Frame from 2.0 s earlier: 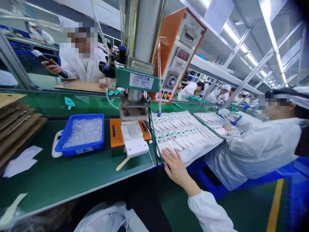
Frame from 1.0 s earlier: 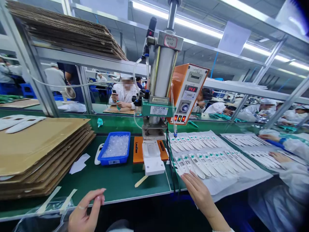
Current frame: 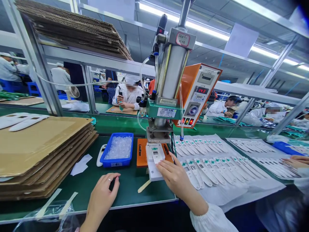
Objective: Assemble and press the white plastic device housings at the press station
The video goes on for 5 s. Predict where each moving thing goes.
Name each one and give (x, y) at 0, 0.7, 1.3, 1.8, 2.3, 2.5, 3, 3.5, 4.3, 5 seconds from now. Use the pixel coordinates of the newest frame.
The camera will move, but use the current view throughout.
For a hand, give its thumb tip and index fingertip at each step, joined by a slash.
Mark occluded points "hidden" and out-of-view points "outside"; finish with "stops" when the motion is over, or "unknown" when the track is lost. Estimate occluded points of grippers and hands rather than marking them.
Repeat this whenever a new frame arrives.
white plastic housing with green buttons: (156, 155) (158, 158) (158, 158) (156, 156) (117, 193) (111, 200) (110, 191) (113, 189) (105, 188) (98, 187)
white plastic housing with green buttons: (190, 174) (190, 174) (190, 174) (190, 174) (189, 169) (177, 168) (156, 159) (155, 158) (158, 160) (158, 160)
left hand: (118, 177)/(120, 177) (117, 180)/(118, 175) (153, 178)/(156, 170) (163, 168)/(163, 160) (113, 224)/(117, 212) (107, 229)/(111, 215) (99, 204)/(99, 189) (109, 211)/(111, 195) unknown
right hand: (163, 170)/(155, 167) (173, 178)/(166, 173) (200, 186)/(194, 182) (198, 184)/(194, 182) (197, 185)/(194, 181) (187, 187)/(182, 184) (163, 174)/(157, 173) (165, 176)/(159, 172) (202, 187)/(200, 181) (202, 184)/(196, 182)

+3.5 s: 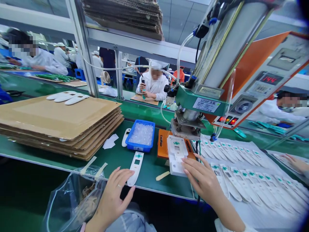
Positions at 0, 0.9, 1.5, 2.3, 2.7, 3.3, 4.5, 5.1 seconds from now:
white plastic housing with green buttons: (135, 168) (128, 165) (122, 162) stops
white plastic housing with green buttons: (178, 151) (181, 153) (181, 153) (166, 160) (135, 168) (135, 165) stops
white plastic housing with green buttons: (221, 180) (221, 180) (223, 177) (194, 163) (182, 152) (179, 150) (181, 149) (155, 161)
white plastic housing with green buttons: (232, 182) (232, 182) (232, 182) (232, 182) (232, 182) (232, 182) (232, 182) (220, 175)
right hand: (188, 171)/(181, 166) (227, 195)/(224, 187) (228, 192)/(222, 188) (205, 186)/(200, 181) (190, 172)/(184, 168) (186, 167)/(180, 164) (239, 194)/(234, 192) (231, 198)/(231, 195)

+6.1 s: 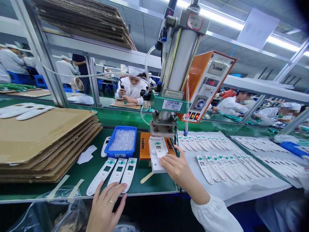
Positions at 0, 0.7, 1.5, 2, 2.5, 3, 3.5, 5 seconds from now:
white plastic housing with green buttons: (160, 150) (160, 156) (161, 148) (136, 171) (86, 174) (89, 174) stops
white plastic housing with green buttons: (205, 169) (205, 169) (205, 169) (195, 165) (161, 154) (160, 152) (160, 157) (92, 171)
white plastic housing with green buttons: (212, 168) (212, 168) (212, 168) (212, 168) (212, 168) (212, 168) (212, 168) (203, 169)
left hand: (122, 195)/(127, 186) (127, 197)/(133, 190) (167, 163)/(169, 154) (130, 197)/(134, 188) (78, 189)/(77, 186) (77, 188)/(75, 179) (111, 194)/(113, 184) (85, 194)/(84, 186)
right hand: (163, 162)/(159, 163) (193, 168)/(189, 164) (213, 179)/(209, 179) (202, 180)/(201, 178) (170, 172)/(165, 172) (163, 163)/(159, 164) (200, 168)/(198, 164) (208, 181)/(208, 177)

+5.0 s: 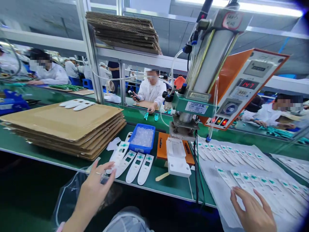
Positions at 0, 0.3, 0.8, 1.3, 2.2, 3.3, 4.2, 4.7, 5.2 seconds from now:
white plastic housing with green buttons: (118, 156) (104, 157) (105, 154) stops
white plastic housing with green buttons: (227, 180) (204, 168) (178, 153) (177, 151) (180, 152) (115, 160) (120, 157) stops
white plastic housing with green buttons: (241, 181) (241, 181) (241, 181) (241, 181) (241, 181) (192, 161) (177, 151) stops
left hand: (113, 172)/(113, 165) (101, 170)/(100, 165) (100, 169)/(99, 162) unknown
right hand: (232, 196)/(233, 192) (209, 190)/(207, 188) (182, 167)/(178, 168) (181, 163)/(176, 164) (256, 199)/(253, 196) (199, 181)/(198, 180) (180, 161)/(178, 166) (193, 163)/(189, 163) (206, 157)/(203, 154)

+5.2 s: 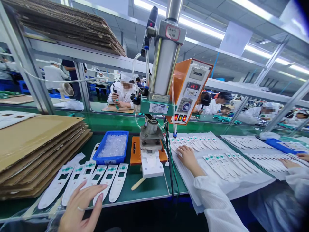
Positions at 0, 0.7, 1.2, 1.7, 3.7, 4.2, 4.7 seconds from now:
white plastic housing with green buttons: (151, 159) (149, 152) (148, 160) (116, 183) (110, 182) stops
white plastic housing with green buttons: (176, 146) (175, 148) (179, 151) (175, 165) (153, 158) (151, 155) (114, 181)
white plastic housing with green buttons: (214, 166) (214, 166) (214, 166) (214, 166) (214, 166) (210, 166) (162, 160)
right hand: (179, 153)/(176, 151) (184, 155)/(181, 153) (187, 160)/(182, 158) (186, 185)/(182, 183) (227, 177)/(225, 176) (216, 174)/(214, 171) (172, 180)/(166, 178)

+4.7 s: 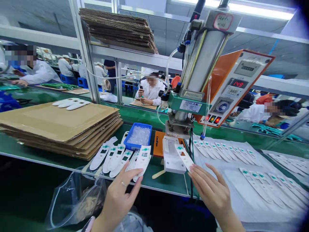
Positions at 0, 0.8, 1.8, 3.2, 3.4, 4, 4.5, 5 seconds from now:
white plastic housing with green buttons: (185, 157) (173, 148) (173, 156) (173, 149) (175, 156) (144, 166) (145, 164) (146, 164)
white plastic housing with green buttons: (201, 149) (201, 149) (201, 149) (212, 154) (214, 164) (176, 155) (173, 148) (173, 151)
left hand: (138, 179)/(142, 172) (120, 175)/(122, 169) (122, 175)/(124, 167) (179, 162)/(183, 155) (177, 170)/(183, 164) (141, 183)/(143, 176) (140, 180)/(145, 172) (142, 177)/(147, 168)
right hand: (195, 178)/(190, 174) (174, 160)/(171, 160) (211, 156)/(210, 155) (223, 171)/(218, 165) (226, 185)/(222, 179) (186, 175)/(180, 169) (178, 162)/(173, 159) (192, 172)/(185, 165)

